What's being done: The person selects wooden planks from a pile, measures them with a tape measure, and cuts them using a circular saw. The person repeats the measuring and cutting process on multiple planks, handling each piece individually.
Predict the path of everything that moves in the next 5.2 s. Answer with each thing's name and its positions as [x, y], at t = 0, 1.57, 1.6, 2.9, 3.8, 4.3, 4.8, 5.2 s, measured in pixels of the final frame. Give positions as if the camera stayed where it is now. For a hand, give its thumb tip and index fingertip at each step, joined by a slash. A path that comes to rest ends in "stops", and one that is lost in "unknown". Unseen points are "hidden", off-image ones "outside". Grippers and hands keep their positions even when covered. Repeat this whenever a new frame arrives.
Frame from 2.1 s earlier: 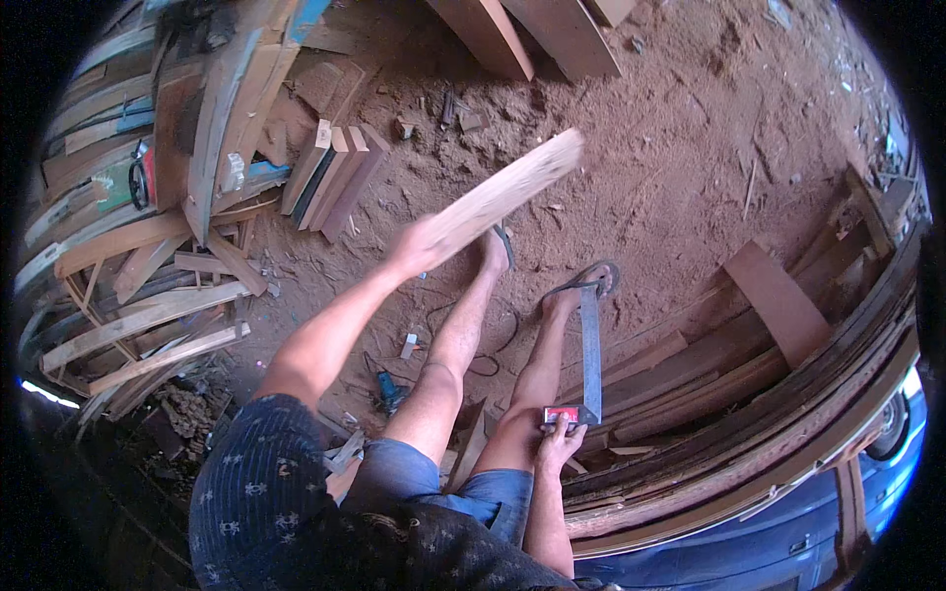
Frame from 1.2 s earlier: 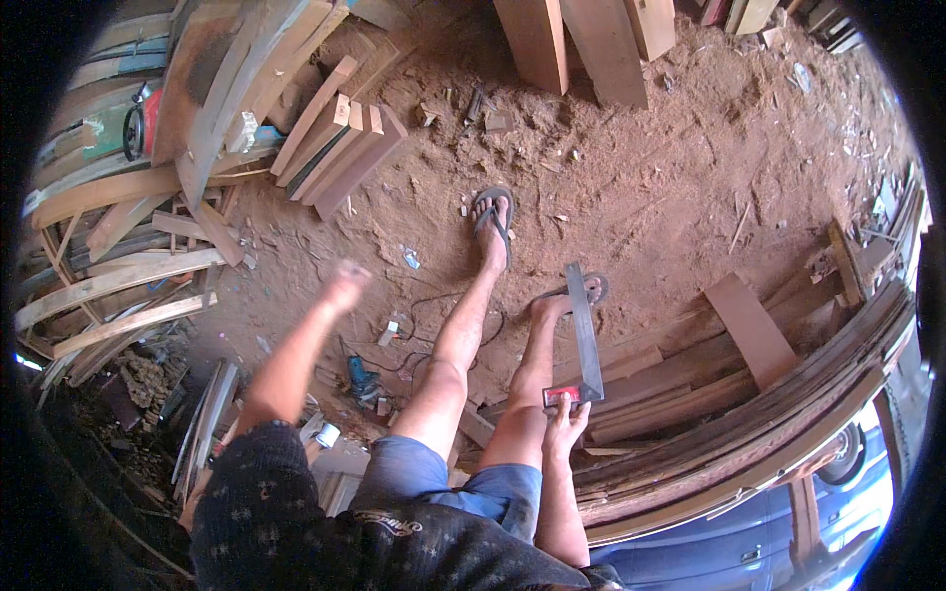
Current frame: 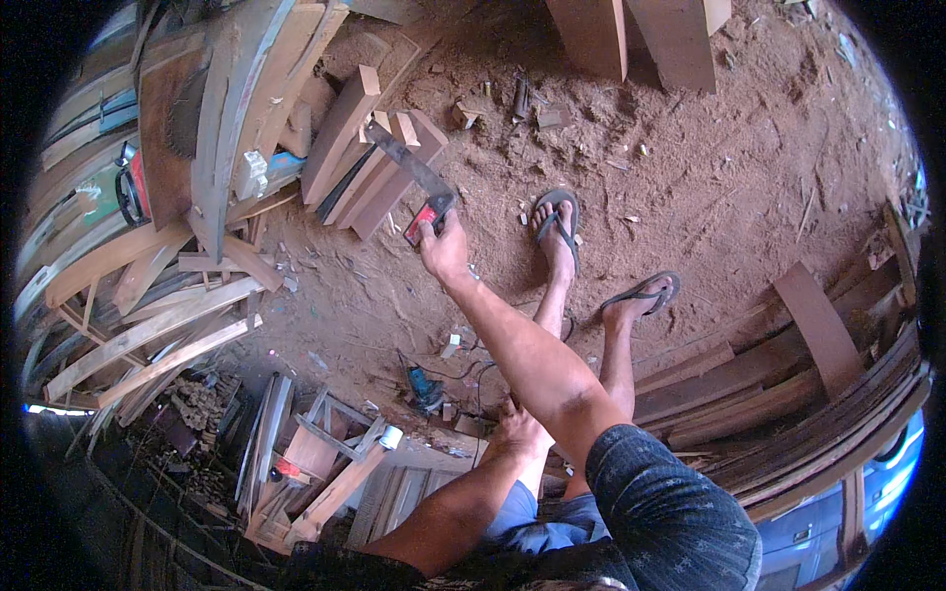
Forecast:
metal try square with red-labeled handle: [418, 177] [806, 9] outside hidden hidden [908, 400] [823, 505] [820, 488]
left hand: [561, 419]/[541, 387] [545, 395]/[530, 370] [546, 394]/[530, 369] [548, 396]/[526, 370] [542, 393]/[521, 369] [543, 385]/[526, 359] [557, 347]/[549, 335] [676, 407]/[641, 413]
right hand: [423, 222]/[435, 210] [714, 106]/[730, 90] [707, 97]/[723, 81] [720, 6]/outside [783, 14]/[787, 18] [858, 399]/[861, 392] [799, 490]/[798, 483] [797, 472]/[797, 466]

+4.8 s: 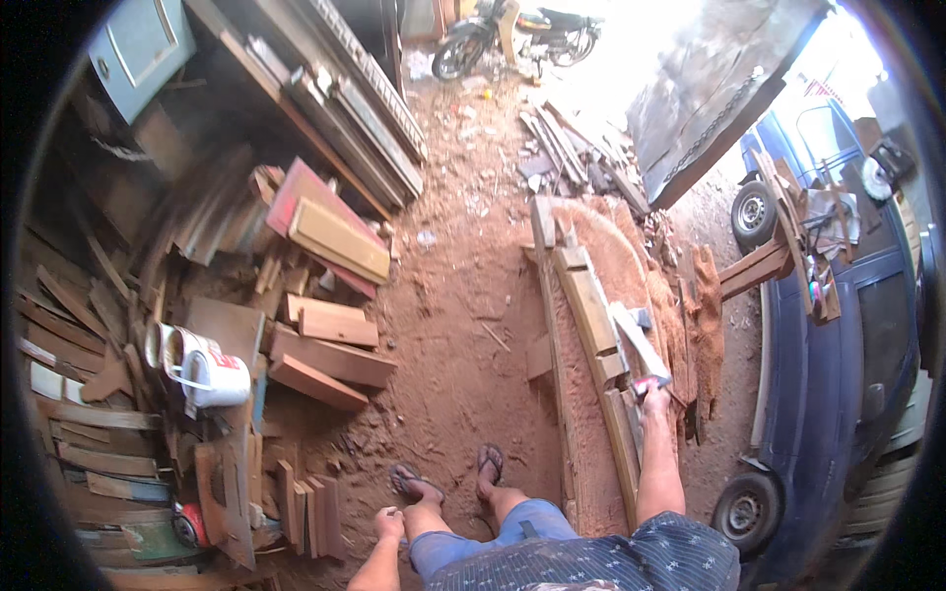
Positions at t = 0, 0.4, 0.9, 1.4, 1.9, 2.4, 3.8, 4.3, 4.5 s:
thick reddish-brown plank: [318, 384] [318, 384] [318, 384] [318, 384] [318, 384] [318, 384] [334, 380] [342, 399] [341, 403]
long reddish board with notched ends: [334, 359] [334, 359] [334, 359] [334, 359] [334, 359] [334, 359] [321, 355] [316, 374] [319, 375]
short tan wooden plank: [338, 327] [338, 327] [338, 327] [338, 327] [327, 314] [318, 308] stops
left hand: [397, 506]/[395, 506] [373, 465]/[377, 478] [359, 440]/[356, 447] [318, 335]/[292, 323] [333, 316]/[312, 299] [303, 313]/[282, 311] [318, 369]/[288, 370] [333, 390]/[297, 380] [336, 400]/[294, 390]
right hand: [650, 378]/[645, 379] [642, 379]/[640, 379] [564, 412]/[562, 414] [521, 397]/[530, 400] [492, 381]/[502, 386] [484, 341]/[494, 347] [315, 351]/[296, 338] [313, 368]/[299, 355] [323, 372]/[307, 358]

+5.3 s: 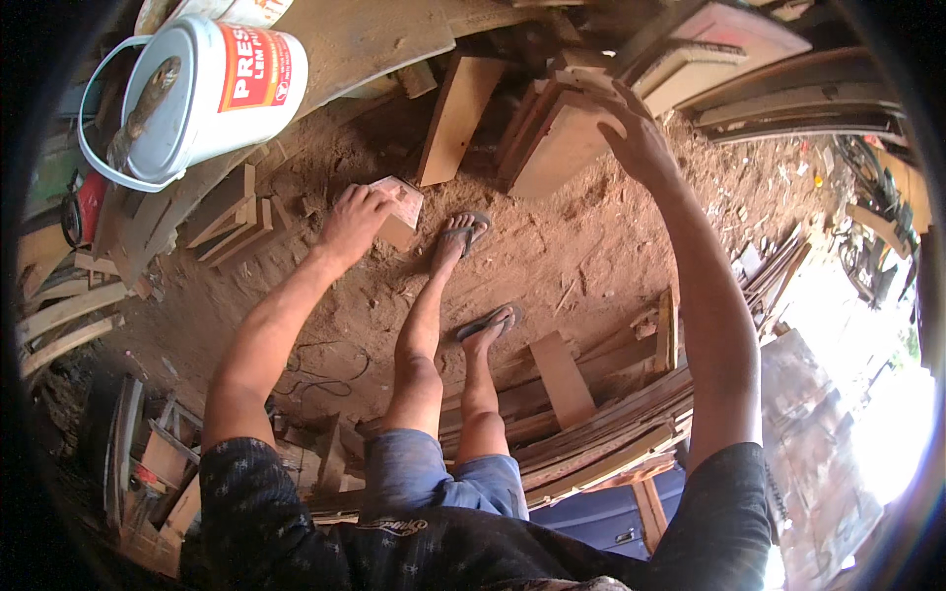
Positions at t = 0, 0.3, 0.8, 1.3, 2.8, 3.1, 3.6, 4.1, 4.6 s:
thick reddish-brown plank: [393, 211] [420, 225] [544, 195] [558, 174] [559, 255] [624, 408] [619, 475] [625, 506] hidden
yellowish plank with a dark knot: [458, 118] [458, 118] [458, 118] [452, 120] [417, 224] [390, 274] [549, 411] [604, 529] [605, 450]
long reddish board with notched ends: [562, 137] [529, 133] stops
left hand: [377, 225]/[391, 193] [418, 258]/[421, 220] [551, 215]/[549, 181] [471, 74]/[470, 39] [408, 263]/[403, 230] [369, 302]/[345, 263] [542, 465]/[557, 426] [674, 582]/[689, 554] [676, 432]/[684, 412]
right hand: [601, 129]/[602, 91] [597, 255]/[612, 234] [562, 360]/[567, 350] [551, 371]/[556, 363] [569, 294]/[586, 282] [627, 456]/[628, 460] [575, 516]/[573, 508] [584, 533]/[578, 508] [569, 497]/[558, 491]

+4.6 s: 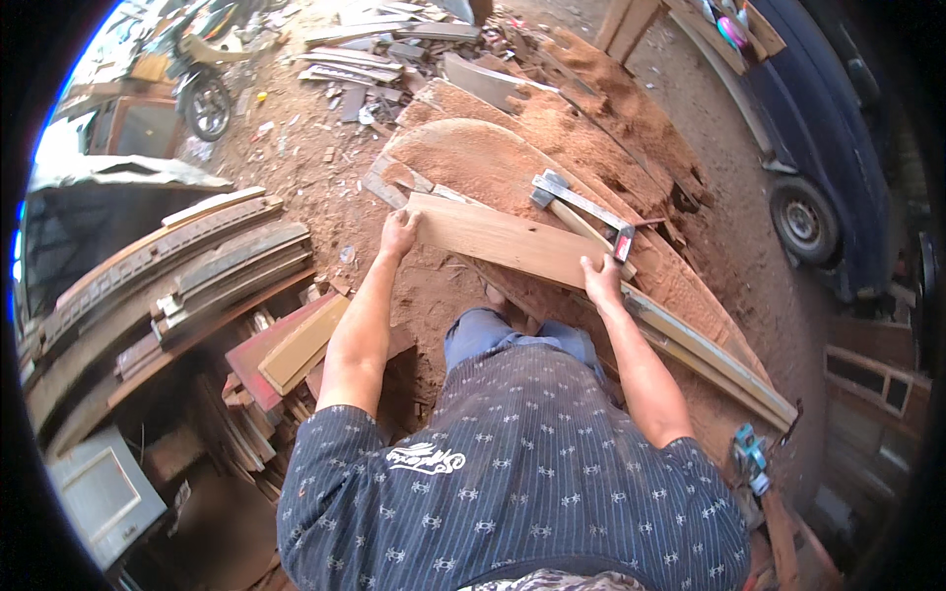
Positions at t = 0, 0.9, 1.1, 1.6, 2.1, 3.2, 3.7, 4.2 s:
pink tape measure: [733, 31] [733, 31] [733, 31] [733, 31] [758, 40] [537, 234] [624, 280] [618, 284]
left hand: [419, 215]/[408, 210] [418, 209]/[412, 206] [414, 210]/[405, 208] [459, 162]/[466, 162] unknown
right hand: [583, 257]/[602, 254] [564, 281]/[599, 268] [559, 278]/[594, 264] [603, 248]/[614, 246] [750, 32]/[770, 30] [517, 233]/[531, 232] [617, 292]/[618, 269] [607, 296]/[610, 273]

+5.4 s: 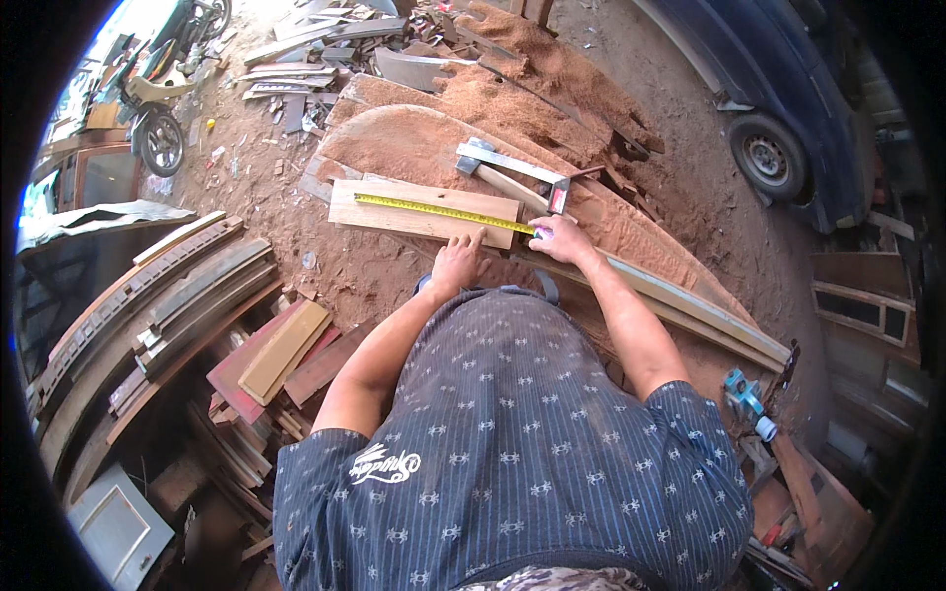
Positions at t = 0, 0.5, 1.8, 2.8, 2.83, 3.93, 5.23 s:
thick reddish-brown plank: [414, 229] [396, 225] hidden [405, 228] [406, 233] [462, 490] [437, 482]
yellowish plank with a dark knot: [429, 207] [429, 207] [438, 212] [422, 250] [424, 257] [460, 483] [444, 485]
pink tape measure: [541, 233] [500, 223] [575, 236] [569, 221] [568, 220] [559, 224] [559, 224]
left hand: [488, 264]/[480, 228] [486, 266]/[478, 228] [347, 196]/[327, 201] [327, 266]/[335, 265] [327, 280]/[334, 277] [476, 480]/[450, 500] [452, 458]/[445, 460]
right hand: [532, 246]/[533, 225] [485, 236]/[490, 217] [555, 232]/[570, 217] [526, 202]/[535, 201] [528, 203]/[532, 203] [472, 330]/[484, 311] [524, 380]/[525, 359]

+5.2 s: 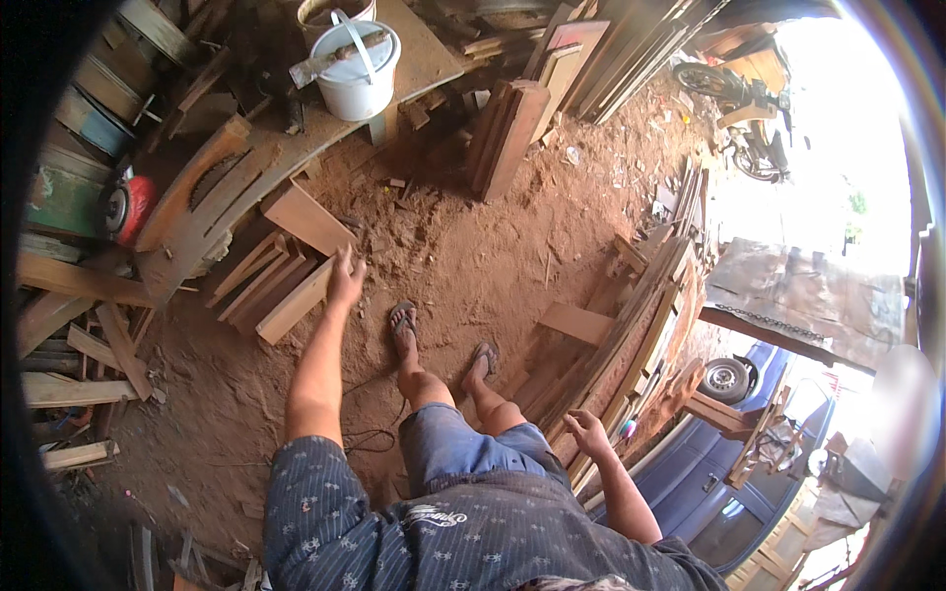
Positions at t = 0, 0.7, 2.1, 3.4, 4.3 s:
long reddish board with notched ends: [510, 140] [510, 140] [534, 204] [527, 183] [594, 349]
short tan wooden plank: hidden hidden [507, 116] [362, 178] [513, 205]
left hand: [363, 263]/[348, 244] [353, 340]/[341, 338] [498, 123]/[508, 91] [370, 196]/[363, 165] [624, 271]/[628, 297]
right hand: [566, 418]/[569, 414] [563, 291]/[570, 279] [580, 228]/[573, 206] [554, 200]/[556, 177] [607, 484]/[601, 472]

